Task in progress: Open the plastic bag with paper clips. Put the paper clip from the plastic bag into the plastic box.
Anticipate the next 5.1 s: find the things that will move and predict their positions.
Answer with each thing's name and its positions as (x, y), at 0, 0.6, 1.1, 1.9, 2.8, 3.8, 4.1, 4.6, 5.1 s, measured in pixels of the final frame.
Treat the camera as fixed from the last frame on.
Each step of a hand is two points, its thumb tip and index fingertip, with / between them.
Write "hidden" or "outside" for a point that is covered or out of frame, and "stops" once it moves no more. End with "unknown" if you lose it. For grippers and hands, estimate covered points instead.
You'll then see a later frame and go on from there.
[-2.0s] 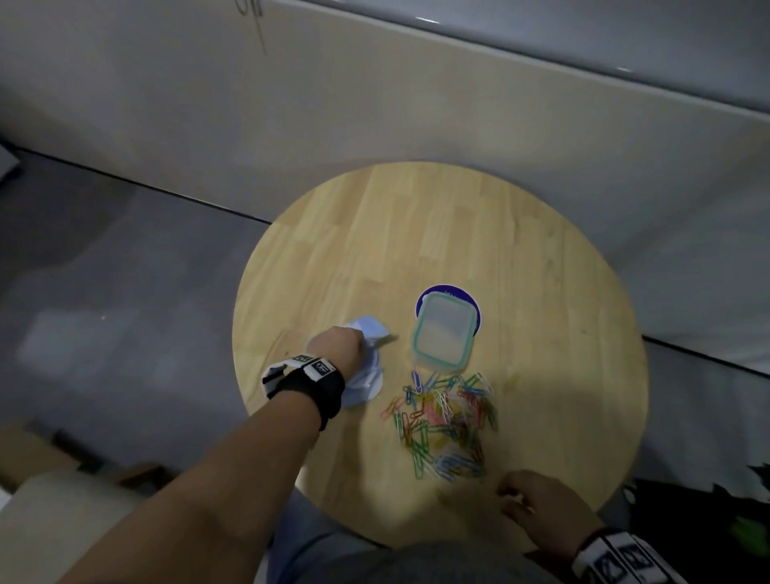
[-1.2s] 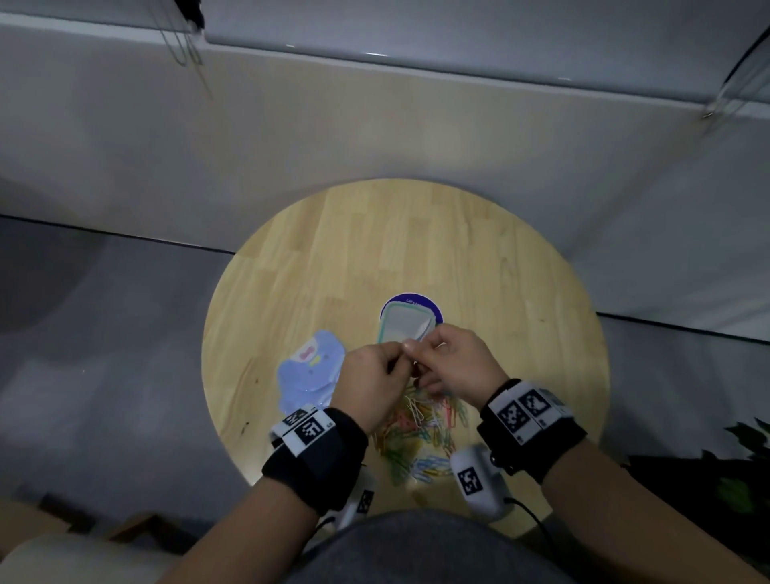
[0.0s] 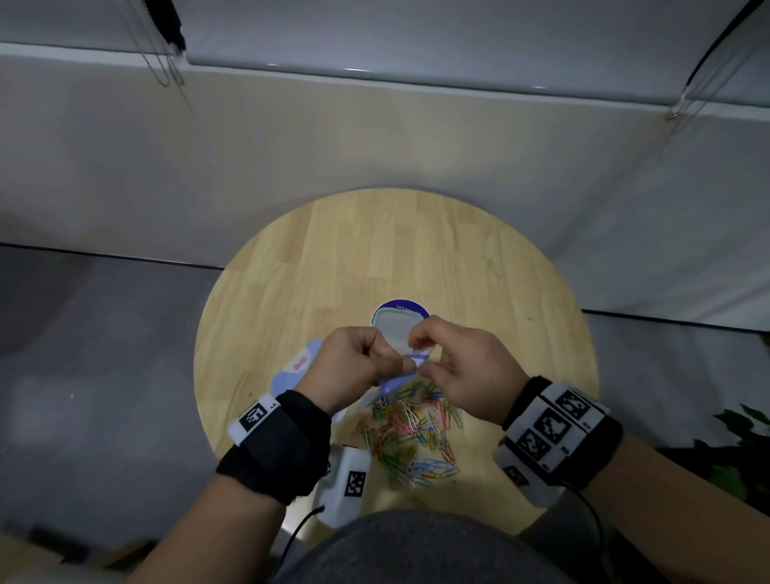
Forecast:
small blue and clear plastic bag: (407, 371) (406, 408) (408, 411) (371, 428) (408, 393) (363, 414) (359, 417) (396, 411) (429, 404)
bunch of colorful paper clips: (411, 434) (411, 434) (411, 434) (408, 433) (427, 458) (414, 429) (409, 424) (425, 447) (425, 447)
left hand: (414, 364)/(392, 368) (425, 470)/(435, 346) (431, 452)/(419, 398) (382, 454)/(371, 419) (432, 411)/(396, 367) (386, 435)/(351, 387) (384, 440)/(347, 389) (410, 439)/(385, 392) (443, 421)/(415, 370)
right hand: (423, 365)/(412, 341) (433, 410)/(423, 411) (436, 428)/(400, 413) (429, 429)/(432, 391) (417, 372)/(415, 362) (409, 423)/(423, 390) (433, 415)/(428, 408) (454, 403)/(448, 395) (424, 384)/(420, 375)

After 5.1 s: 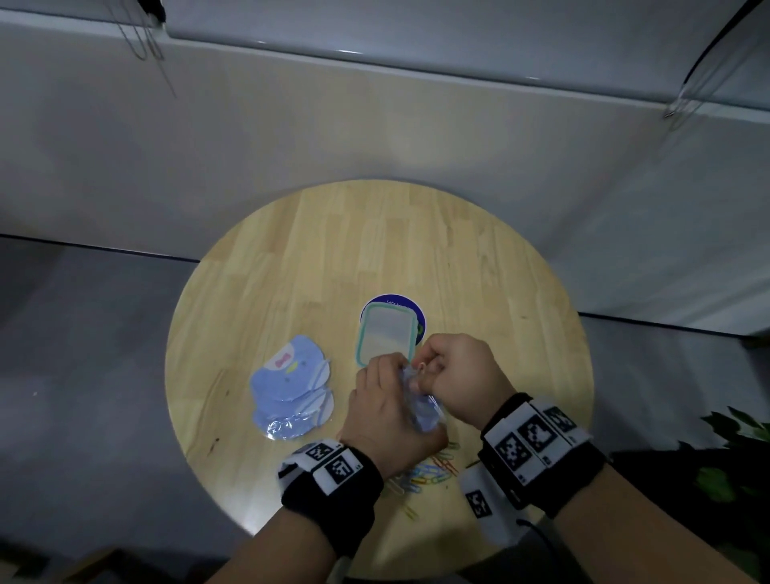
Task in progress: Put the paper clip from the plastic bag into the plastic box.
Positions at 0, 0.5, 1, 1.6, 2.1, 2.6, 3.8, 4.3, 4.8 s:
small blue and clear plastic bag: (423, 403) (357, 411) (362, 418) (381, 414) (364, 420) (366, 428) (359, 376) (329, 406) (345, 409)
bunch of colorful paper clips: (426, 468) (426, 468) (401, 448) (416, 468) (405, 447) (402, 432) (402, 450) (390, 431) (394, 432)
left hand: (438, 421)/(408, 367) (400, 433)/(353, 395) (395, 438)/(351, 400) (406, 437)/(366, 388) (389, 447)/(348, 396) (386, 456)/(352, 404) (396, 397)/(342, 349) (366, 429)/(308, 381) (373, 434)/(328, 385)
right hand: (418, 382)/(414, 371) (444, 485)/(468, 439) (420, 442)/(418, 422) (392, 402)/(396, 392) (404, 503)/(426, 444) (429, 445)/(431, 443) (484, 426)/(488, 414) (388, 455)/(410, 413) (425, 442)/(420, 441)

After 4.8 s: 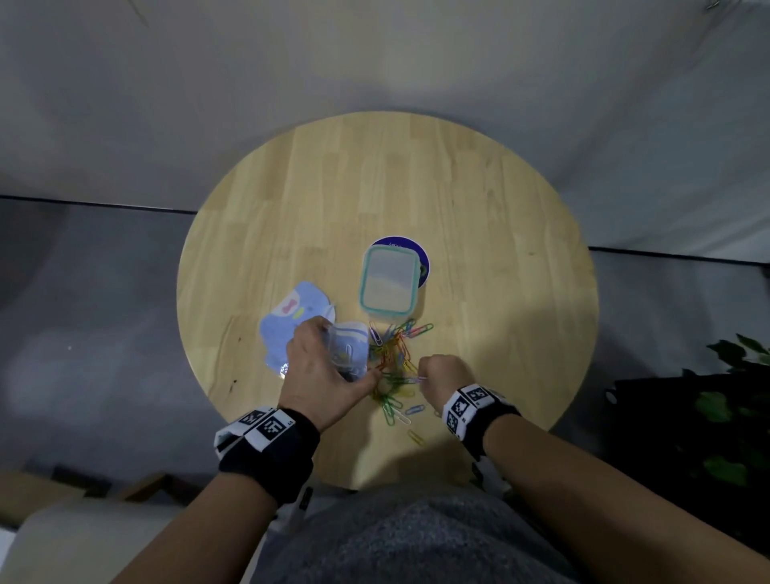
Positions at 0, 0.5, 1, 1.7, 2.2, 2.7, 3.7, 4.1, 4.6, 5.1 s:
small blue and clear plastic bag: (349, 349) (393, 335) (386, 329) (339, 355) (344, 352) (378, 345) (347, 342) (345, 352) (342, 365) (352, 369)
bunch of colorful paper clips: (398, 368) (410, 398) (410, 398) (393, 367) (391, 368) (398, 379) (398, 379) (391, 364) (391, 368) (392, 373)
left hand: (377, 371)/(332, 327) (416, 362)/(374, 309) (413, 351)/(370, 301) (366, 376)/(323, 335) (370, 373)/(327, 330) (401, 368)/(362, 322) (374, 356)/(329, 321) (371, 370)/(327, 333) (364, 386)/(326, 344) (373, 390)/(337, 347)
right hand: (429, 377)/(424, 376) (422, 327)/(426, 321) (444, 287)/(439, 294) (395, 365)/(409, 339) (418, 357)/(411, 351) (404, 324)/(409, 315) (445, 419)/(442, 379) (426, 360)/(408, 336) (433, 359)/(409, 327) (414, 390)/(409, 345)

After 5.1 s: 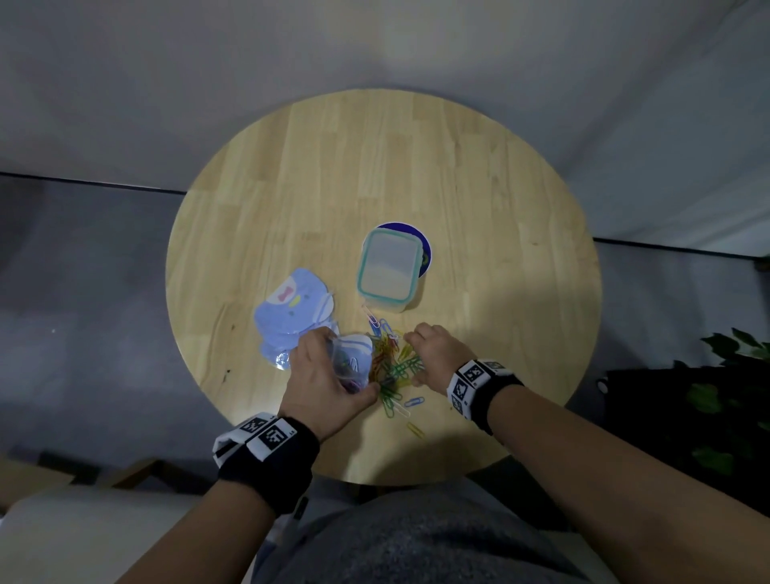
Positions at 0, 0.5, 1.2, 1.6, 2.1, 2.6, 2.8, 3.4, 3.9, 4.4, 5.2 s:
small blue and clear plastic bag: (353, 361) (353, 359) (379, 342) (401, 318) (395, 318) (354, 335) (357, 337) (360, 337) (358, 341) (361, 343) (384, 329)
bunch of colorful paper clips: (395, 366) (391, 364) (413, 386) (413, 386) (413, 386) (398, 377) (393, 381) (394, 378) (394, 378) (393, 375) (393, 396)
left hand: (374, 384)/(337, 339) (376, 383)/(336, 337) (403, 365)/(363, 318) (430, 339)/(383, 290) (421, 339)/(376, 290) (385, 355)/(336, 312) (388, 356)/(338, 316) (388, 358)/(342, 317) (383, 366)/(341, 321) (384, 367)/(345, 323) (413, 348)/(365, 300)
right hand: (414, 382)/(409, 336) (409, 370)/(411, 350) (418, 329)/(428, 331) (410, 288)/(413, 289) (435, 293)/(431, 292) (409, 418)/(423, 360) (398, 422)/(404, 365) (412, 382)/(418, 365) (419, 390)/(419, 373) (427, 380)/(424, 374) (393, 301)/(390, 292)

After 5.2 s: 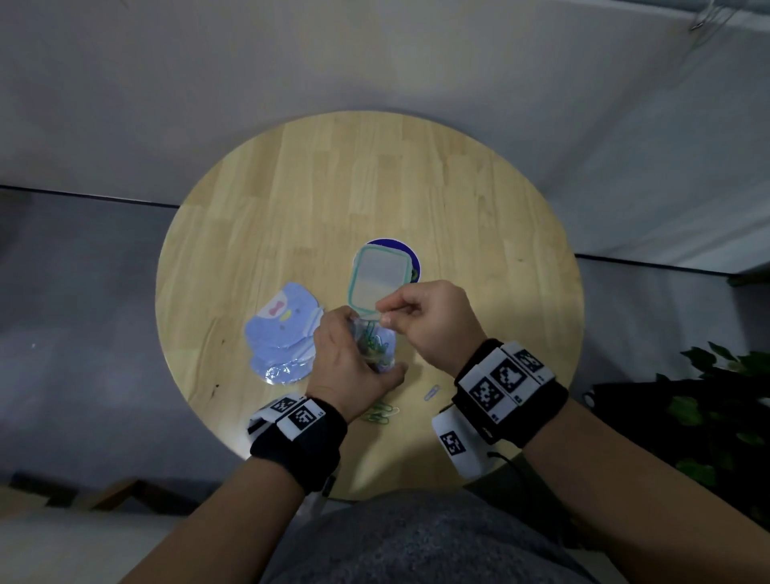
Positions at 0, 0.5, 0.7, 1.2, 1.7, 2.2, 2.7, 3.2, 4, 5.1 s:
small blue and clear plastic bag: (374, 343) (323, 360) (318, 365) (326, 366) (324, 372) (333, 372) (373, 351) (374, 346) (381, 336) (366, 318)
bunch of colorful paper clips: (383, 409) (368, 382) (367, 382) (375, 384) (372, 384) (373, 388) (369, 422) stops
left hand: (403, 362)/(356, 314) (352, 379)/(304, 340) (344, 383)/(298, 345) (350, 387)/(308, 343) (349, 392)/(305, 350) (357, 396)/(315, 352) (399, 374)/(353, 324) (415, 375)/(361, 315) (379, 356)/(371, 338) (393, 351)/(346, 294)
right hand: (383, 316)/(380, 306) (392, 360)/(353, 333) (391, 361)/(356, 336) (407, 364)/(375, 348) (398, 372)/(383, 357) (396, 374)/(400, 365) (371, 321)/(378, 323) (384, 347)/(382, 353) (406, 327)/(395, 298) (361, 341)/(349, 330)

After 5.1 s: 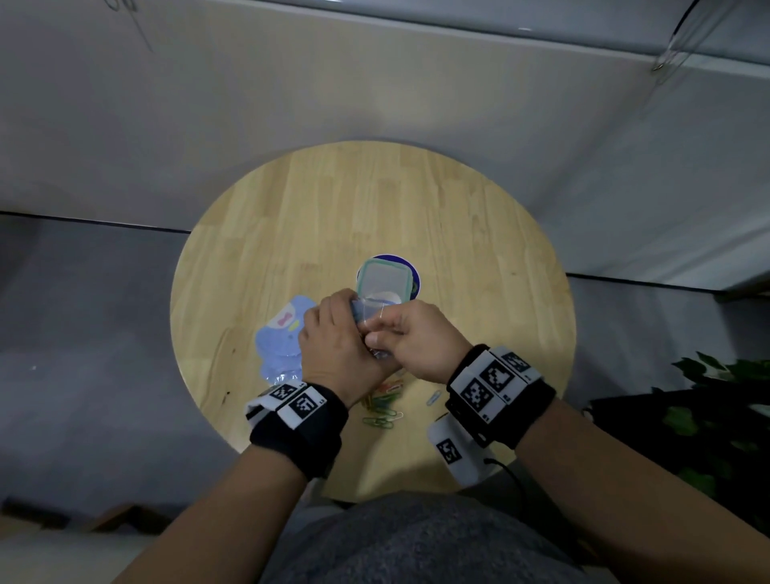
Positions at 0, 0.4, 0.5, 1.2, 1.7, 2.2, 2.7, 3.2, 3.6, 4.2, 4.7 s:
small blue and clear plastic bag: (373, 319) (339, 355) (338, 365) (331, 378) (334, 380) (353, 375) (396, 348) (380, 332) (341, 351) (325, 369) (333, 371)
bunch of colorful paper clips: (384, 402) (384, 402) (384, 402) (382, 381) (379, 371) (396, 368) (410, 334) (390, 354) (378, 365) (372, 369) (370, 371)
left hand: (398, 348)/(354, 299) (359, 380)/(320, 338) (354, 390)/(319, 347) (345, 406)/(312, 361) (349, 407)/(317, 363) (365, 403)/(336, 361) (402, 370)/(382, 326) (402, 355)/(362, 311) (362, 372)/(323, 337) (343, 393)/(306, 356) (349, 397)/(314, 360)
right hand: (369, 340)/(358, 330) (442, 378)/(433, 366) (441, 398)/(435, 384) (388, 429)/(392, 370) (399, 394)/(394, 385) (411, 381)/(412, 380) (423, 339)/(432, 336) (393, 317)/(378, 323) (427, 405)/(425, 398) (377, 388)/(376, 343) (391, 381)/(387, 375)

